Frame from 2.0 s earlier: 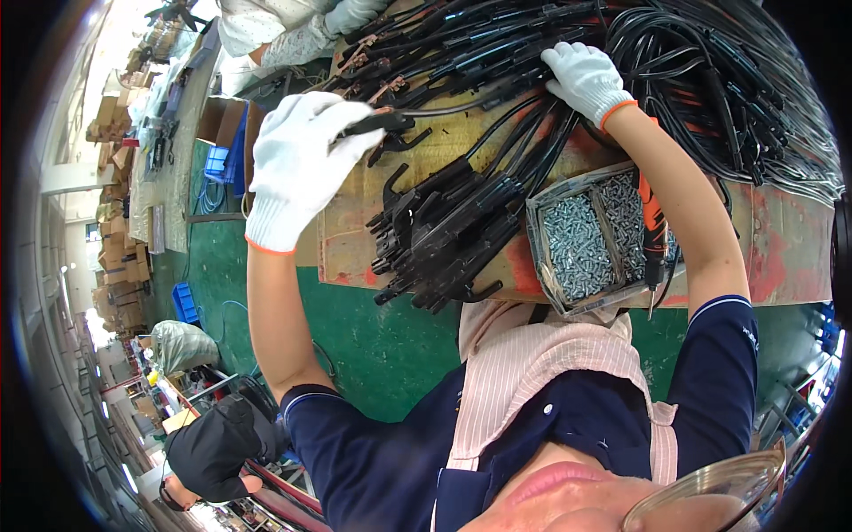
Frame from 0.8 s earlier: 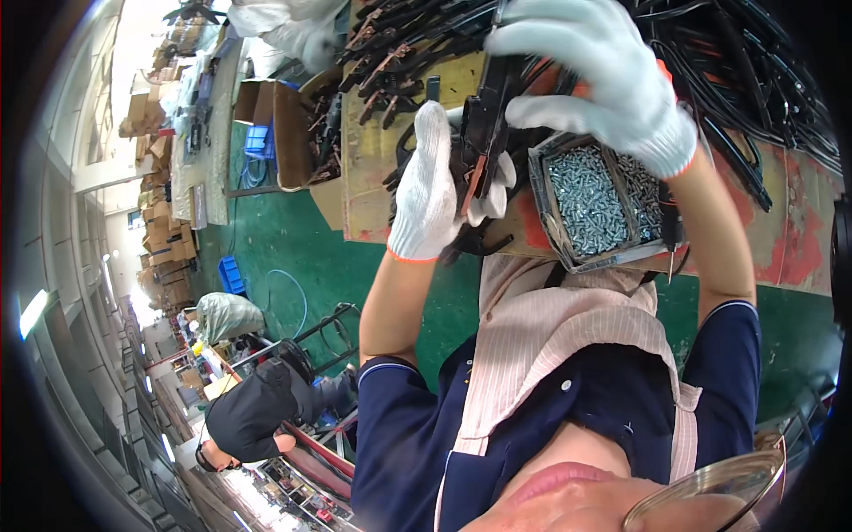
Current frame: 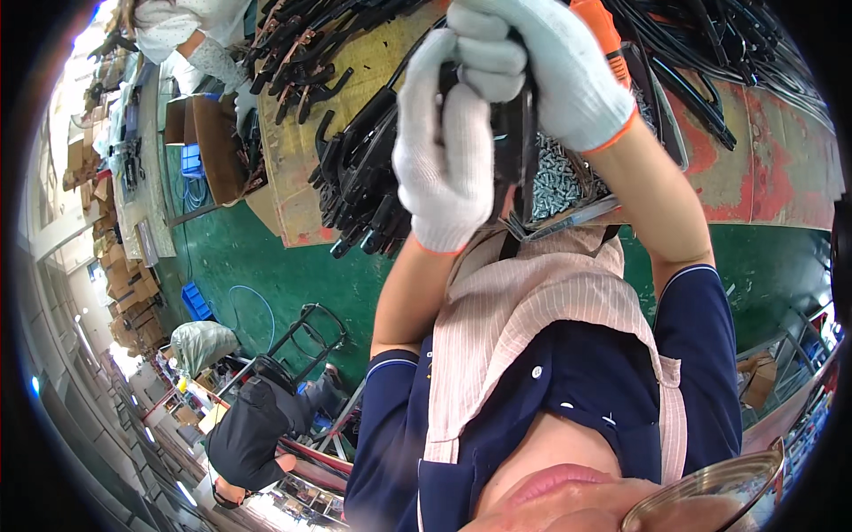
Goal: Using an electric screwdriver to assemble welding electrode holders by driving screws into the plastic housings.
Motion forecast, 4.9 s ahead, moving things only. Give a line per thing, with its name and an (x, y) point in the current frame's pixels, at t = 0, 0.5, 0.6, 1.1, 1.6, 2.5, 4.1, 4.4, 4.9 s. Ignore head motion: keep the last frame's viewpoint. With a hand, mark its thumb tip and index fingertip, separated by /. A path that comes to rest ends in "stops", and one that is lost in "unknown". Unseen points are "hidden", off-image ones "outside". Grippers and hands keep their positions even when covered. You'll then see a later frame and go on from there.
orange and black electric screwdriver: (608, 51) (608, 51) (608, 51) (612, 79) (704, 109) (691, 111) (665, 151) (655, 138) (726, 159)
black electrode holder with cable: (513, 133) (500, 98) (489, 82) (444, 92) (451, 93) (455, 93) (483, 101) (482, 94) (476, 94)
left hand: (467, 89)/(437, 38) (481, 94)/(451, 47) (511, 93)/(450, 36) (484, 98)/(473, 82) (476, 93)/(483, 81) (473, 93)/(479, 86) (423, 97)/(514, 117) (433, 97)/(512, 108) (455, 92)/(487, 96)
right hand: outside outside outside (598, 100)/(637, 53) (749, 87)/(716, 38) (700, 79)/(715, 57) (667, 143)/(753, 57) unknown

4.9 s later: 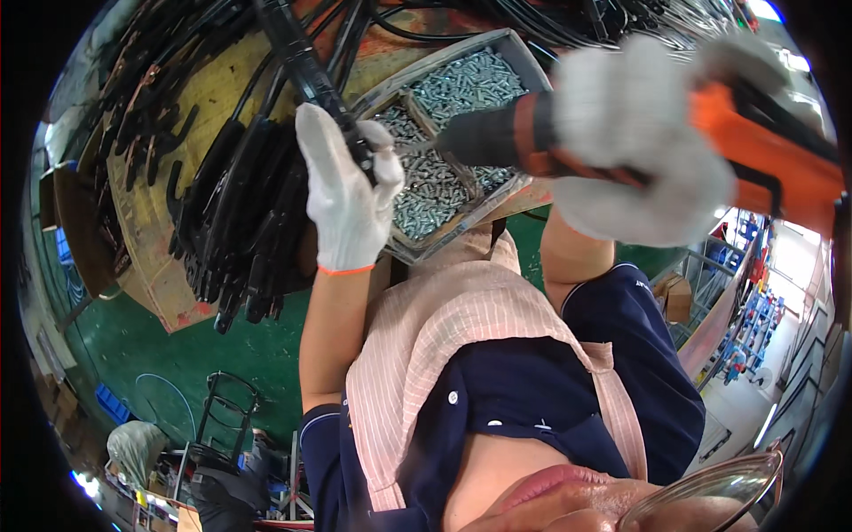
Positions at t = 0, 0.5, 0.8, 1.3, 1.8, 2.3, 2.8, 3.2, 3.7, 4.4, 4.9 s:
orange and black electric screwdriver: (652, 144) (676, 157) (675, 147) (676, 147) (676, 142) (675, 145) (669, 138) (647, 97) (553, 45) (528, 56) (584, 39)
black electrode holder with cable: (333, 113) (301, 123) (296, 121) (298, 121) (302, 124) (303, 120) (306, 118) (320, 113) (346, 101) (361, 97) (356, 97)
left hand: (310, 116)/(344, 113) (361, 119)/(326, 98) (357, 119)/(324, 97) (364, 120)/(326, 96) (383, 121)/(330, 96) (383, 122)/(331, 94) (384, 121)/(334, 93) (389, 123)/(346, 99) (401, 123)/(347, 101) stops
right hand: (691, 152)/(766, 82) (672, 121)/(696, 105) (665, 118)/(700, 106) (693, 126)/(705, 116) (685, 114)/(707, 104) (680, 120)/(683, 112) (682, 111)/(690, 104) (694, 71)/(686, 67) outside unknown

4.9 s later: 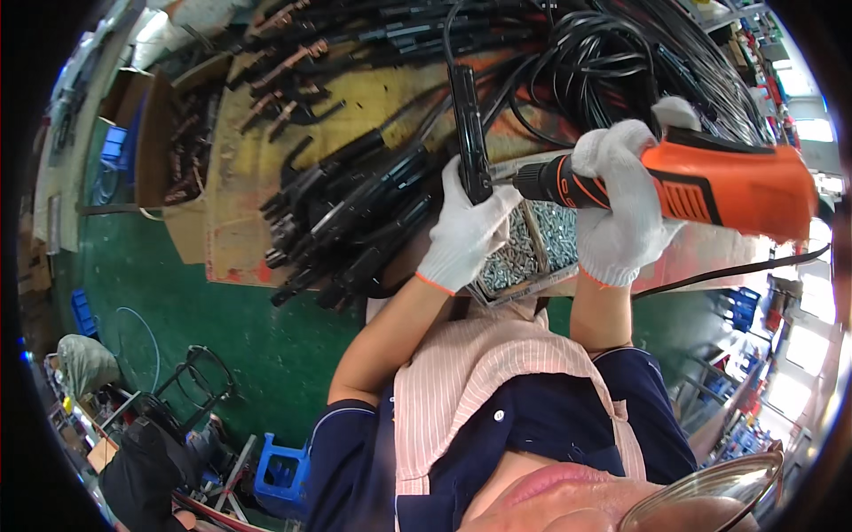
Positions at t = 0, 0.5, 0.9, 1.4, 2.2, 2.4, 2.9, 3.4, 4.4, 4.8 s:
orange and black electric screwdriver: (666, 184) (649, 157) (594, 174) (587, 198) (587, 198) (587, 198) (587, 198) (587, 198) (587, 198) (599, 194)
black electrode holder with cable: (474, 160) (369, 213) (361, 211) (361, 211) (361, 211) (361, 211) hidden hidden hidden hidden
black electrode holder with cable: hidden hidden hidden (306, 74) (314, 70) (319, 72) (403, 112) (528, 190) (468, 197) (459, 187)
left hand: (517, 192)/(471, 159) (346, 269)/(341, 215) (299, 214)/(302, 166) (297, 108)/(328, 96) (305, 70)/(308, 48) (316, 75)/(313, 57) (413, 113)/(392, 88) (511, 161)/(510, 179) (507, 219)/(483, 191) (477, 209)/(476, 207)
right hand: (611, 145)/(666, 93) (641, 161)/(653, 123) (579, 164)/(603, 121) (493, 58)/(498, 31) (451, 71)/(451, 42) (439, 82)/(439, 52) (451, 134)/(447, 82) (575, 71)/(558, 58) (579, 186)/(616, 153) (602, 185)/(620, 152)

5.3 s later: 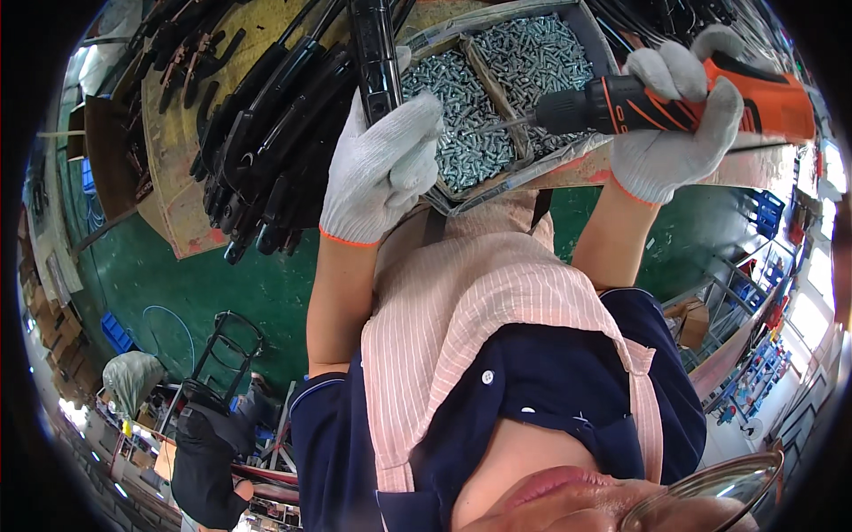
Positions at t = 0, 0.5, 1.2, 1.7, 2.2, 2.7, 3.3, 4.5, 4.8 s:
orange and black electric screwdriver: (679, 104) (675, 122) (698, 122) (687, 110) (666, 118) (669, 175) (743, 155) (683, 90) (634, 67)
black electrode holder with cable: (381, 82) (388, 85) (411, 80) (407, 78) (409, 78) (421, 80) (414, 91) (428, 90) (433, 90)
left hand: (424, 104)/(408, 62) (445, 101)/(420, 73) (351, 64)/(403, 49) (334, 71)/(401, 51) (329, 76)/(407, 54) (341, 68)/(418, 60) (460, 122)/(437, 89) (491, 134)/(452, 97) (492, 133)/(467, 104)
right hand: (738, 106)/(739, 63) (666, 111)/(657, 88) (717, 97)/(734, 76) (755, 99)/(750, 68) (727, 104)/(731, 89) unknown

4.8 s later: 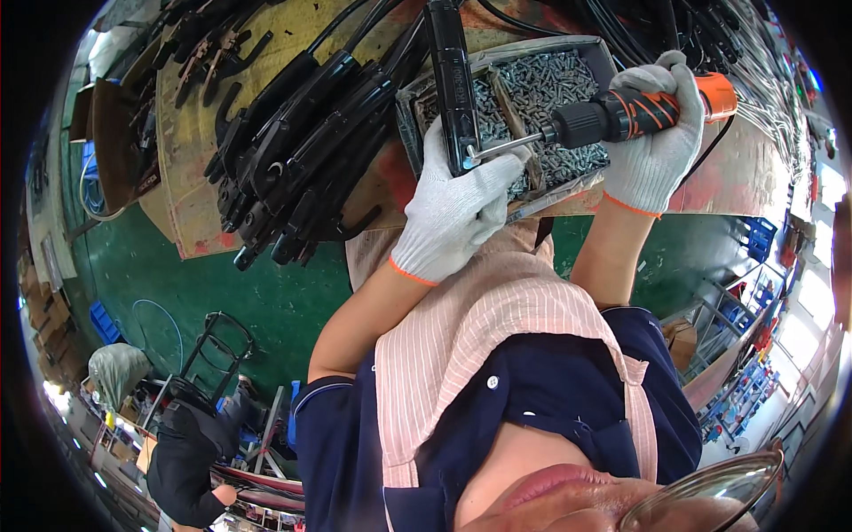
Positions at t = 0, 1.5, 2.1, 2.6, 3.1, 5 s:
orange and black electric screwdriver: (646, 110) (703, 199) (705, 173) (751, 148) (580, 66) (618, 163)
black electrode holder with cable: (458, 117) (472, 115) (479, 121) (387, 113) (298, 131) hidden
black electrode holder with cable: hidden hidden hidden hidden (185, 51) (441, 56)
left hand: (512, 164)/(490, 133) (521, 152)/(470, 117) (521, 157)/(479, 122) (408, 179)/(363, 98) (281, 114)/(273, 100) (370, 8)/(464, 65)
right hand: (686, 75)/(680, 67) (729, 183)/(783, 149) (720, 156)/(792, 106) (780, 128)/(778, 73) (553, 47)/outside outside

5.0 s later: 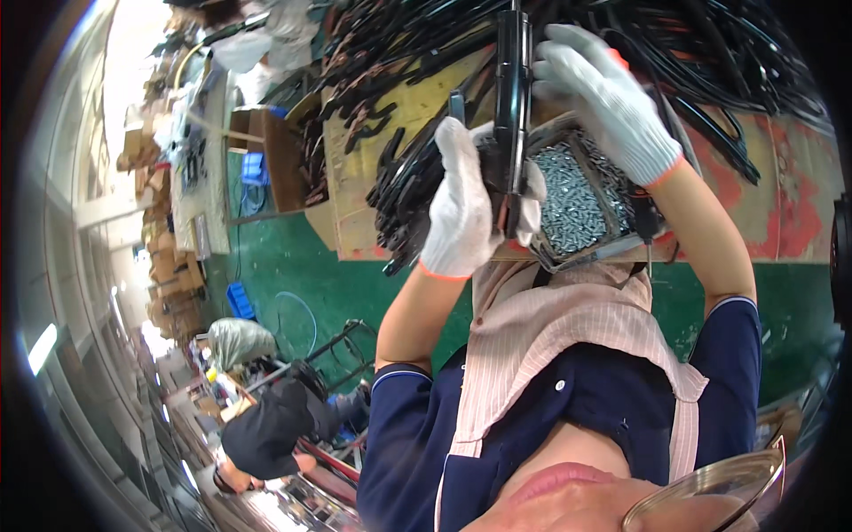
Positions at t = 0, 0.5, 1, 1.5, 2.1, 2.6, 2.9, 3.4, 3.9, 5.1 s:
orange and black electric screwdriver: (643, 199) (643, 199) (643, 199) (643, 199) (674, 182) (677, 206) (680, 205) (690, 207) (653, 218) (585, 256)
black electrode holder with cable: (509, 133) (540, 143) (548, 141) (519, 169) (507, 166) (515, 173) (518, 171) (530, 175) (531, 170) (538, 162)
left hand: (440, 120)/(525, 138) (500, 104)/(479, 64) (524, 127)/(523, 103) (548, 180)/(537, 160) (512, 177)/(533, 167) (543, 184)/(532, 157) (541, 177)/(536, 154) (481, 163)/(544, 168) (473, 164)/(537, 157) (483, 161)/(544, 167)
right hand: (550, 56)/(524, 34) outside/(532, 2) outside/(534, 11) (612, 142)/(630, 91) (755, 169)/(720, 81) (713, 199)/(705, 180) (684, 194)/(681, 174) (778, 216)/(779, 153) (715, 224)/(755, 159) (624, 260)/(680, 214)

